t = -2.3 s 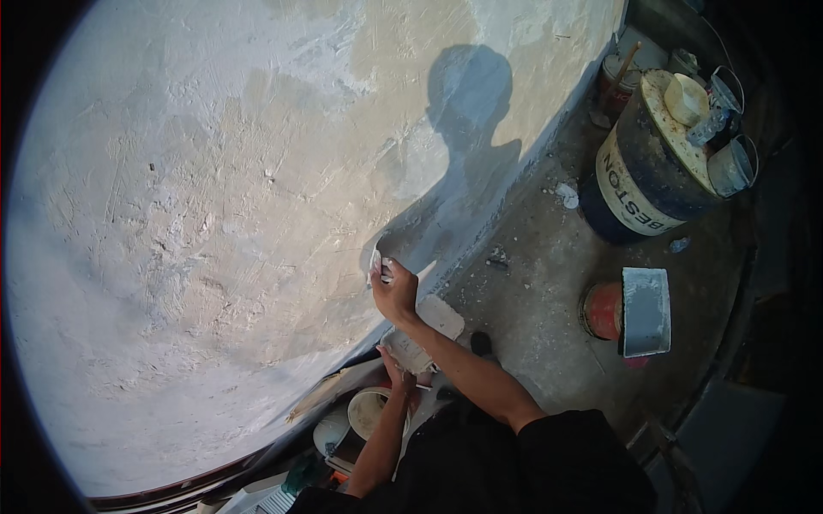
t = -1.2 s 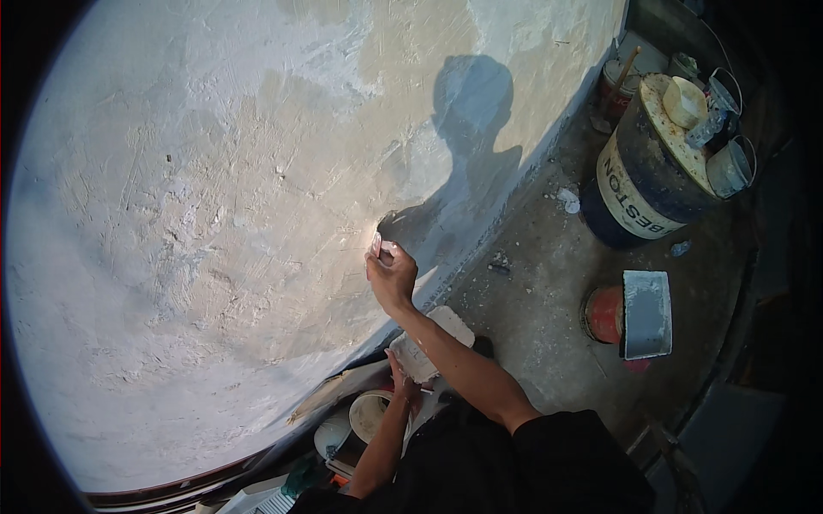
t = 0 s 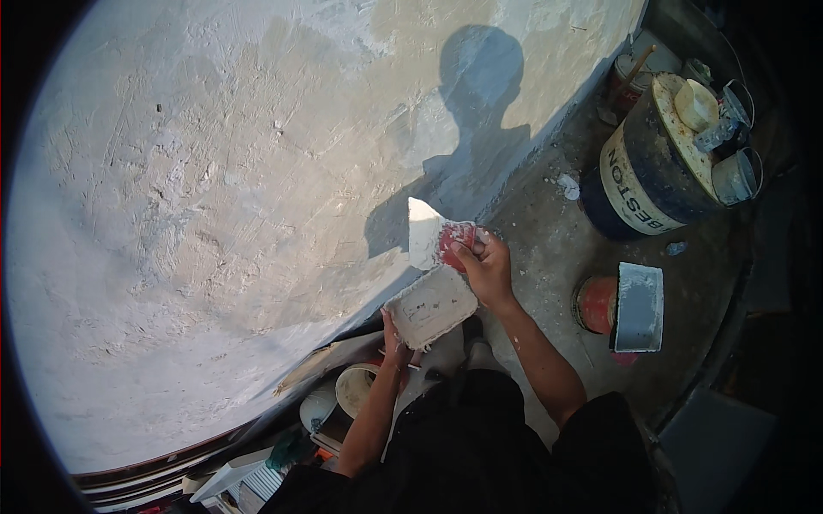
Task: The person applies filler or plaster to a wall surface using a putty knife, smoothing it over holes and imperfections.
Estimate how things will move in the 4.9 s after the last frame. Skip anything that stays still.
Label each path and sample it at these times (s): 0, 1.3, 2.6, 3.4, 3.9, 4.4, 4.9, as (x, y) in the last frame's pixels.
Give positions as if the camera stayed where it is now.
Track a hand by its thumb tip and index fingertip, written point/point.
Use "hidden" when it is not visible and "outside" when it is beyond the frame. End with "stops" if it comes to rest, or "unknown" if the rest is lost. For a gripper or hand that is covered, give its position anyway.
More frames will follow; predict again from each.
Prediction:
red-handled putty knife: (437, 239) (492, 274) (482, 296) (471, 285) (466, 230) (429, 199) (472, 211)
rectangular plastic filler tray: (432, 306) (469, 293) (467, 271) (465, 265) (436, 289) (410, 312) (413, 312)
left hand: (381, 311)/(407, 300) (420, 303)/(440, 286) (423, 283)/(438, 266) (422, 280)/(440, 265) (389, 297)/(406, 284) (367, 323)/(381, 309) (367, 320)/(382, 307)
right hand: (456, 246)/(454, 236) (515, 281)/(509, 271) (489, 290)/(480, 280) (479, 275)/(474, 264) (480, 229)/(481, 220) (422, 204)/(426, 203) (473, 216)/(481, 210)

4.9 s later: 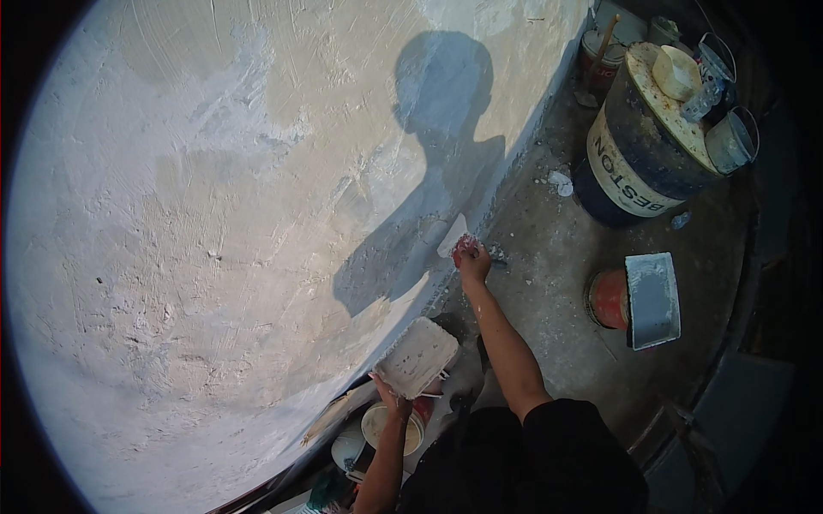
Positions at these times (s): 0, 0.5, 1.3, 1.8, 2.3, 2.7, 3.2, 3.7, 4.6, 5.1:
red-handled putty knife: (459, 243) (435, 237) (427, 256) (429, 229) (466, 240) (448, 232) (406, 227) (459, 228) (405, 187) (465, 238)
rectangular plastic filler tray: (417, 357) (412, 362) (407, 370) (404, 374) (412, 367) (407, 369) (411, 366) stops
right hand: (461, 248)/(469, 239) (436, 240)/(437, 233) (435, 265)/(438, 254) (425, 236)/(425, 235) (469, 243)/(474, 235) (450, 235)/(455, 226) (407, 240)/(409, 236) (461, 233)/(467, 226) (401, 196)/(401, 198) (467, 242)/(473, 233)

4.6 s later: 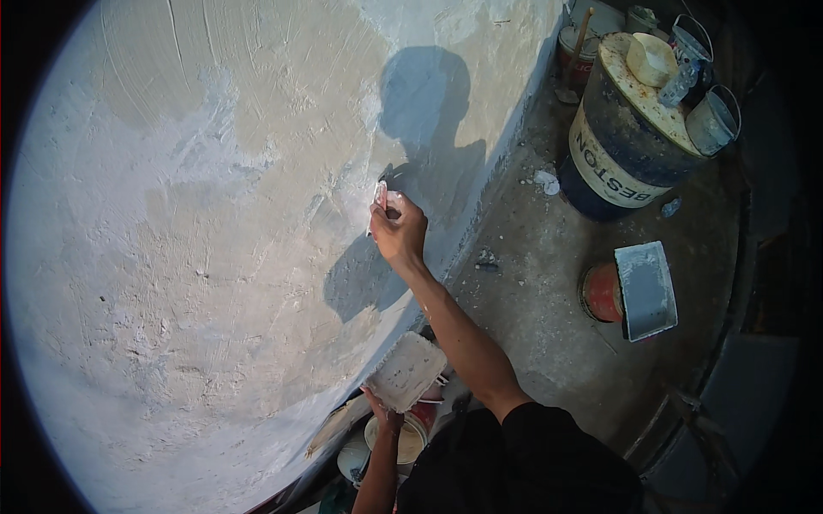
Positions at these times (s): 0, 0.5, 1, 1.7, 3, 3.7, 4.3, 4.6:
red-handled putty knife: (381, 198) (448, 243) (375, 247) (494, 410) (521, 419) (530, 409) (588, 368) (593, 370)
rectangular plastic filler tray: (406, 371) (408, 374) (405, 381) (475, 382) (520, 370) (535, 365) (541, 367) (544, 370)
left hand: (364, 390)/(376, 371) (364, 391)/(379, 372) (360, 398)/(377, 379) (421, 392)/(446, 376) (464, 380)/(491, 369) (480, 377)/(502, 362) (488, 387)/(500, 365) (493, 392)/(501, 365)
right hand: (377, 207)/(377, 209) (450, 247)/(456, 238) (373, 252)/(375, 247) (523, 409)/(508, 401) (537, 424)/(521, 423) (554, 406)/(532, 407) (604, 367)/(597, 348) (603, 354)/(600, 342)

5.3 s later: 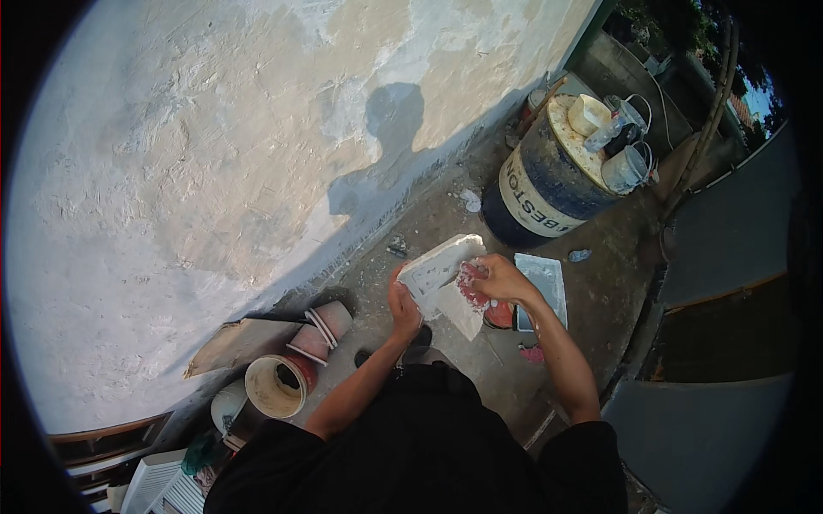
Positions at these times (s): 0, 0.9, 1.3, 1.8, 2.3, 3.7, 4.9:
red-handled putty knife: (465, 294) (429, 288) (420, 291) (403, 290) (392, 212) (374, 165) (369, 129)
rectangular plastic filler tray: (441, 274) (427, 272) (419, 271) (394, 271) (371, 245) (327, 266) (334, 266)
left hand: (396, 282)/(407, 265) (380, 285)/(393, 267) (375, 285)/(386, 267) (348, 281)/(362, 270) (327, 237)/(346, 231) (286, 273)/(301, 264) (289, 271)/(303, 262)
right hand: (473, 283)/(471, 275) (438, 279)/(433, 266) (430, 283)/(425, 270) (410, 285)/(407, 271) (398, 210)/(397, 200) (376, 166)/(380, 163) (374, 137)/(378, 131)

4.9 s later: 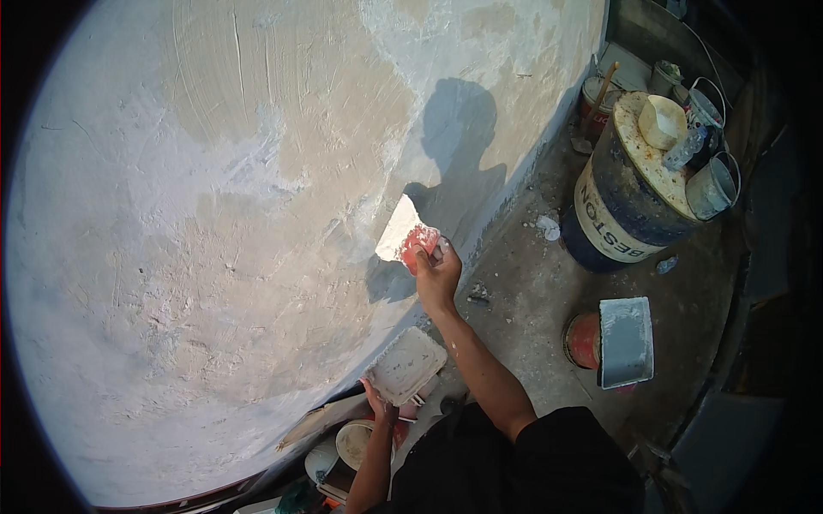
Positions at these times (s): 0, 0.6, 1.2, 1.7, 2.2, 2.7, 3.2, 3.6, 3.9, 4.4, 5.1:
red-handled putty knife: (410, 238) (430, 244) (341, 212) (460, 323) (437, 389) (417, 423) (436, 423) (455, 414) (461, 408) (475, 420) (469, 408)
rectangular plastic filler tray: (406, 366) (396, 373) (399, 368) (427, 354) (443, 372) (431, 400) (441, 395) (455, 386) (463, 384) (475, 378) (483, 378)
left hand: (360, 379)/(374, 363) (353, 390)/(366, 374) (356, 380)/(372, 364) (380, 364)/(402, 348) (394, 379)/(420, 365) (386, 406)/(412, 391) (390, 401)/(417, 387) (403, 393)/(428, 379) (415, 391)/(440, 379) (425, 390)/(447, 376) (433, 386)/(454, 376)
right hand: (418, 248)/(422, 237) (431, 247)/(435, 240) (340, 225)/(343, 220) (476, 325)/(474, 313) (457, 397)/(439, 391) (439, 425)/(424, 420) (453, 430)/(438, 427) (472, 420)/(457, 416) (479, 412)/(464, 409) (487, 427)/(475, 427) (486, 417)/(474, 415)

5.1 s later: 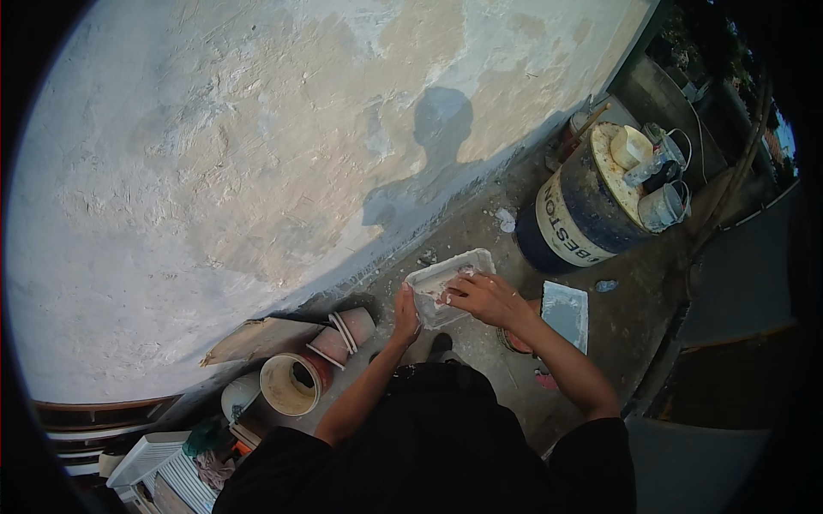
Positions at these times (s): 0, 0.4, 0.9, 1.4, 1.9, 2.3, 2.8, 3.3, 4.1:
red-handled putty knife: (445, 290) (454, 300) (457, 283) (447, 290) (451, 298) (452, 293) (478, 275) (490, 234) (423, 182)
rectangular plastic filler tray: (449, 287) (448, 284) (449, 285) (452, 290) (455, 296) (455, 295) (463, 284) (459, 267) (381, 285)
left hand: (401, 285)/(421, 281) (400, 284)/(419, 279) (405, 287)/(419, 276) (409, 289)/(422, 280) (410, 290)/(429, 290) (413, 289)/(429, 288) (421, 280)/(438, 278) (415, 265)/(429, 259) (356, 270)/(368, 274)
right hand: (459, 302)/(448, 299) (458, 325)/(450, 318) (483, 283)/(468, 279) (462, 289)/(451, 286) (462, 296)/(452, 291) (463, 292)/(456, 286) (484, 269)/(477, 265) (497, 229)/(488, 221) (417, 182)/(420, 180)

